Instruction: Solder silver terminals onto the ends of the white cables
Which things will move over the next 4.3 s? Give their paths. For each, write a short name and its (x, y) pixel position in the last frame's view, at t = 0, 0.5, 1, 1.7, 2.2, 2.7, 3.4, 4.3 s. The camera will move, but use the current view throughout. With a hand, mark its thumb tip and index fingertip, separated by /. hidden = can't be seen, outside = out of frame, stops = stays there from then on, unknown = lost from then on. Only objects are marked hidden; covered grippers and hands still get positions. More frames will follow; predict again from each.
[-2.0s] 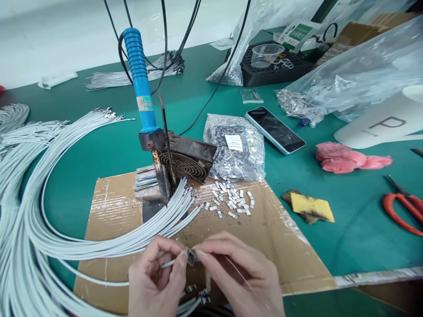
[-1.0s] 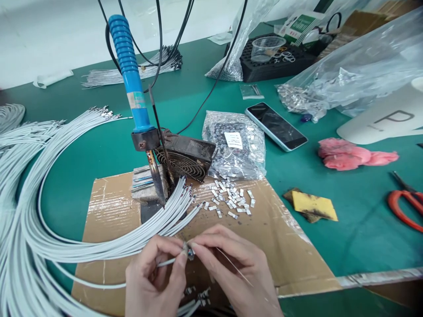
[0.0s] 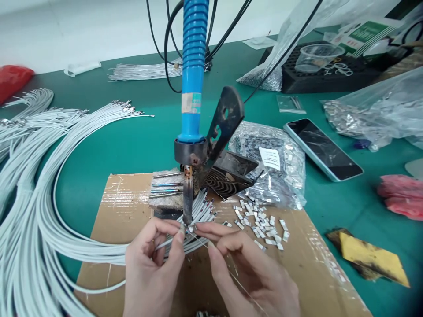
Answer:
left hand: (184, 232)/(182, 240) (177, 225)/(178, 234) (178, 225)/(179, 232) (176, 227)/(177, 235) (177, 226)/(178, 233) (176, 226)/(178, 234) (176, 225)/(178, 232) (181, 229)/(178, 235)
right hand: (210, 244)/(212, 265) (209, 238)/(212, 259) (209, 239)/(211, 258) stops

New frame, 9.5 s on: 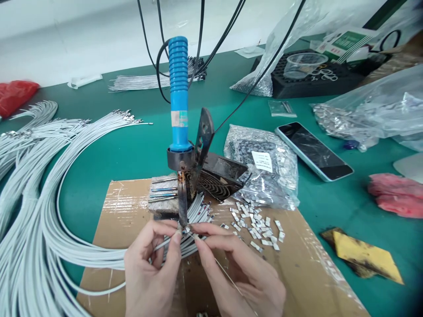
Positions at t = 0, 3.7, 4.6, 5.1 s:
white cable: (163, 244) outside outside outside
silver terminal: (187, 230) outside (217, 309) (217, 309)
thin solder wire: (228, 276) (353, 311) outside (263, 315)
left hand: (178, 233)/(178, 239) (164, 299)/(173, 295) unknown
right hand: (200, 240)/(199, 252) (373, 284)/(332, 312) (242, 246)/(239, 247) (213, 267)/(207, 267)

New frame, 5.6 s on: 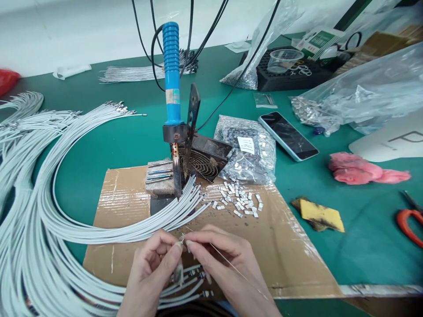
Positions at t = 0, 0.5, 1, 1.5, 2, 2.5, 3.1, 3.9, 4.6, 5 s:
thin solder wire: (229, 262) (233, 263) (244, 271) (219, 267) (245, 266) (242, 264) (241, 264) (237, 264) (237, 264) (232, 269)
white cable: (168, 254) (170, 259) (168, 269) (169, 272) (169, 267) (167, 262) (167, 263) (167, 263) (168, 259) (168, 260)
silver terminal: (184, 241) (188, 250) (195, 259) (188, 244) (197, 248) (195, 247) (194, 247) (194, 248) (191, 243) (191, 244)
left hand: (183, 239)/(181, 256) (188, 248)/(183, 265) (188, 253)/(187, 273) (187, 243)/(189, 253) (191, 248)/(189, 257) (192, 248)/(186, 255) (196, 249)/(187, 254) (198, 246)/(186, 253) (190, 242)/(184, 251) unknown
right hand: (188, 242)/(179, 242) (187, 247)/(181, 252) (193, 254)/(189, 267) (196, 250)/(183, 250) (202, 243)/(193, 251) (196, 244)/(195, 253) (195, 246)/(195, 256) (198, 248)/(192, 254) (193, 243)/(187, 244) (193, 243)/(187, 249)

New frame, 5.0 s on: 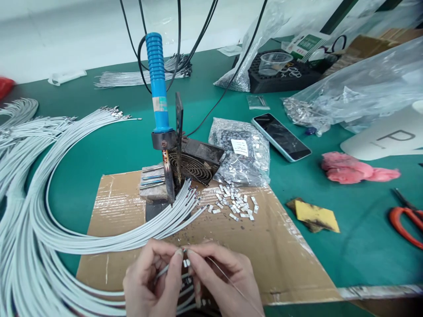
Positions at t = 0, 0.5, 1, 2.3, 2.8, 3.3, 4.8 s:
thin solder wire: (226, 276) (230, 271) (234, 266) (201, 228) (205, 232) stops
white cable: (162, 269) (162, 270) (161, 264) (154, 237) (153, 225) stops
silver terminal: (185, 252) (188, 255) (187, 250) (178, 219) (176, 208) stops
right hand: (186, 250)/(181, 257) (198, 261)/(185, 254) (191, 241)/(185, 246) (209, 219)/(210, 245) (196, 218)/(200, 235) (196, 213)/(199, 232) (194, 211)/(197, 232)

